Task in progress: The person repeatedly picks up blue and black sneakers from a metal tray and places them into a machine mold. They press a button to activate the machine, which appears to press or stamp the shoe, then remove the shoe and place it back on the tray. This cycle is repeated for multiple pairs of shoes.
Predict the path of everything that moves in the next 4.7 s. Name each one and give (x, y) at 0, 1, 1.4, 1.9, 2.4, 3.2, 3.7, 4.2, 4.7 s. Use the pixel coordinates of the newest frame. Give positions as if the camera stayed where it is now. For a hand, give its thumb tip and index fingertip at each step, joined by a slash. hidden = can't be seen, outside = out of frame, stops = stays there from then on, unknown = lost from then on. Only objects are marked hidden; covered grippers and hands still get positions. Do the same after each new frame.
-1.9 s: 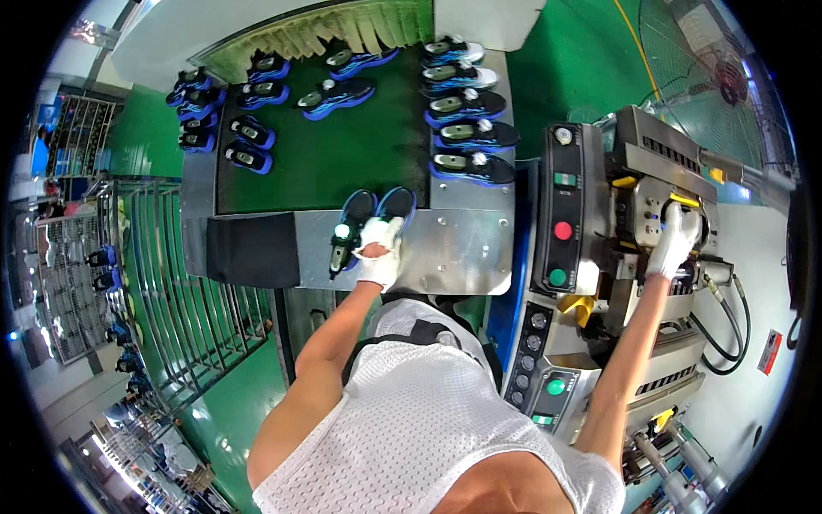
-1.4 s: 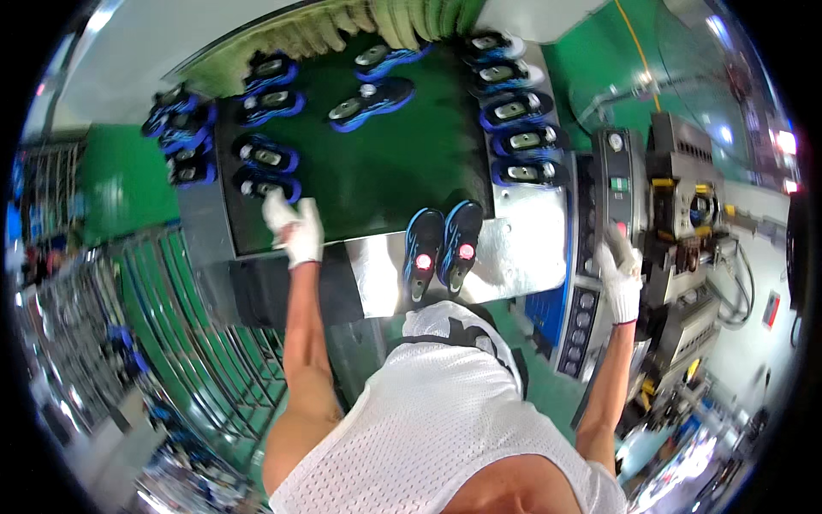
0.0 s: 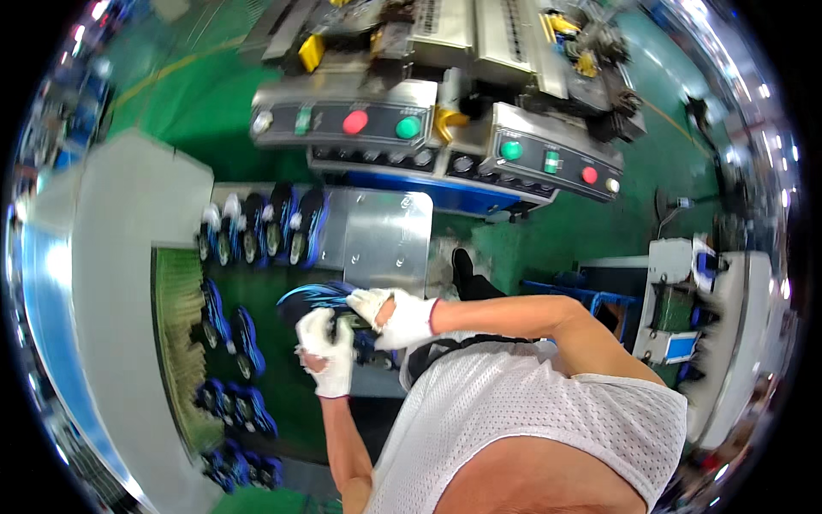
black and blue sneaker: (370, 337) (370, 337) (370, 337) (370, 337) (370, 337) (359, 280) (585, 264) (696, 310) (700, 303)
black and blue sneaker: (321, 306) (602, 201) (599, 141) (533, 74) (562, 62) stops
black and blue sneaker: hidden (542, 58) (570, 58) (395, 253) (372, 268) (383, 261) (637, 287) (673, 376) (699, 355)
left hand: (342, 321)/(332, 313) (544, 72)/(525, 59) (553, 62)/(541, 57) (405, 273)/(374, 270) (399, 273)/(370, 281) (382, 293)/(366, 304) (550, 286)/(529, 244) (677, 319)/(684, 299) (624, 301)/(638, 295)
right hand: (374, 334)/(358, 296) (631, 209)/(623, 200) (618, 147)/(616, 145) (528, 64)/(541, 66) (487, 164)/(486, 122) (393, 272)/(416, 258) (619, 299)/(613, 296) (669, 372)/(668, 391) (637, 276)/(639, 261)

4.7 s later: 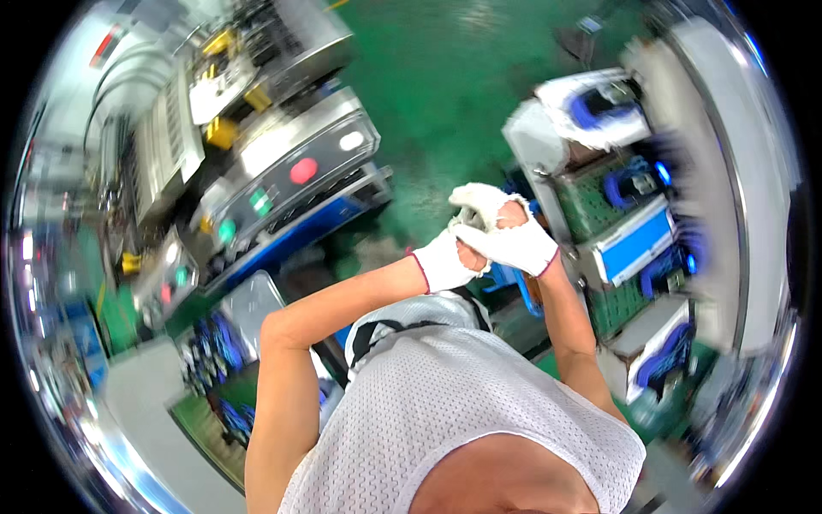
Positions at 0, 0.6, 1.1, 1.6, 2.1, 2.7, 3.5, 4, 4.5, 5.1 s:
black and blue sneaker: hidden hidden hidden hidden (118, 200) (118, 200) (111, 224) (252, 356) (299, 374) (285, 366)
black and blue sneaker: (256, 423) (256, 423) (255, 421) (231, 405) (178, 277) (162, 222) (155, 219) (164, 162) (162, 149) (129, 209)
left hand: (489, 254)/(506, 234) (314, 320)/(311, 310) (261, 414)/(256, 419) (234, 409)/(228, 410) (165, 345)/(161, 324) (138, 225)/(127, 218) (117, 227)/(103, 231) (255, 360)/(245, 369) (303, 366)/(301, 386) (293, 361)/(287, 362)
right hand: (463, 231)/(460, 204) (269, 342)/(270, 337) (273, 313)/(271, 305) (250, 351)/(257, 337) (194, 274)/(198, 272) (183, 228)/(185, 215) (171, 224)/(178, 213) (162, 160)/(163, 155) (157, 164)/(163, 157) (248, 246)/(214, 235)

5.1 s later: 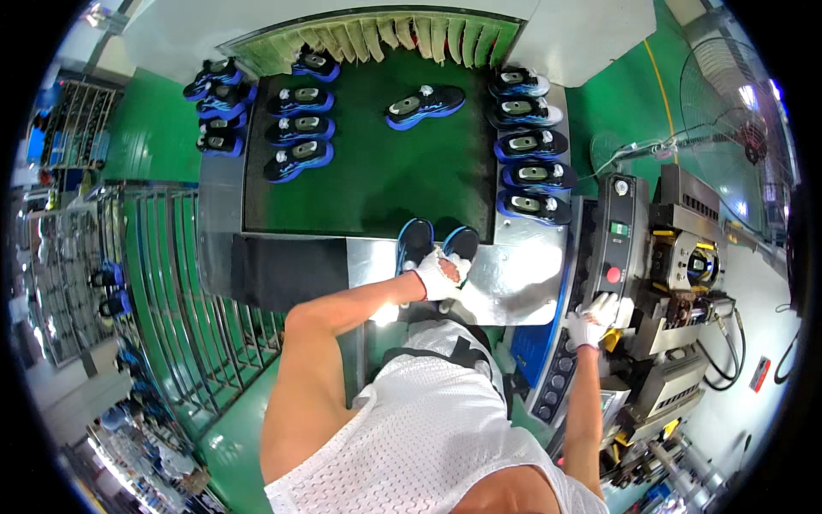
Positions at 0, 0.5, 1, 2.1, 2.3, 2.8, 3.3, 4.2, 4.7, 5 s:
black and blue sneaker: (455, 257) (449, 270) (449, 270) (449, 270) (449, 270) (449, 270) (449, 270) (459, 254) (532, 387) (476, 501)
black and blue sneaker: hidden hidden hidden (639, 415) (638, 420) (615, 421) (484, 280) (502, 274) (538, 437) outside
black and blue sneaker: (298, 159) (301, 154) (445, 199) (552, 489) (558, 486) (639, 419) (635, 412) (648, 428) (656, 438) (656, 438)
left hand: (461, 297)/(457, 265) (296, 145)/(283, 146) (437, 215)/(441, 202) (631, 407)/(642, 389) (639, 408)/(643, 395) (594, 396)/(602, 376) (472, 281)/(443, 262) (450, 283)/(435, 273) (501, 378)/(499, 356) (464, 472)/(482, 459)
right hand: (573, 309)/(608, 291) (541, 368)/(565, 353) (473, 315)/(511, 290) (530, 488)/(533, 477) (536, 485)/(537, 478) (642, 419)/(637, 417) (639, 401)/(632, 407) (465, 285)/(489, 283) (509, 410)/(508, 401) (436, 502)/(433, 493)

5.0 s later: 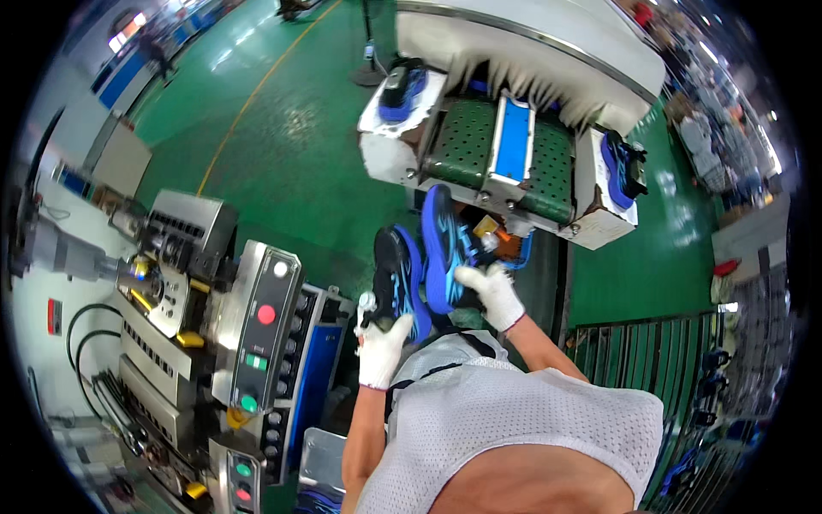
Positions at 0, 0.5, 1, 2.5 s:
black and blue sneaker: (398, 280) (485, 89) (467, 139) (467, 139)
black and blue sneaker: (448, 249) (557, 135) (550, 179) (550, 179)
black and blue sneaker: outside outside outside (341, 476)
left hand: (410, 318)/(381, 305) (489, 118)/(467, 106) (358, 387)/(360, 392) (325, 511)/(302, 513)
right hand: (459, 273)/(460, 260) (550, 143)/(569, 146) (392, 292)/(378, 277) (299, 495)/(313, 503)

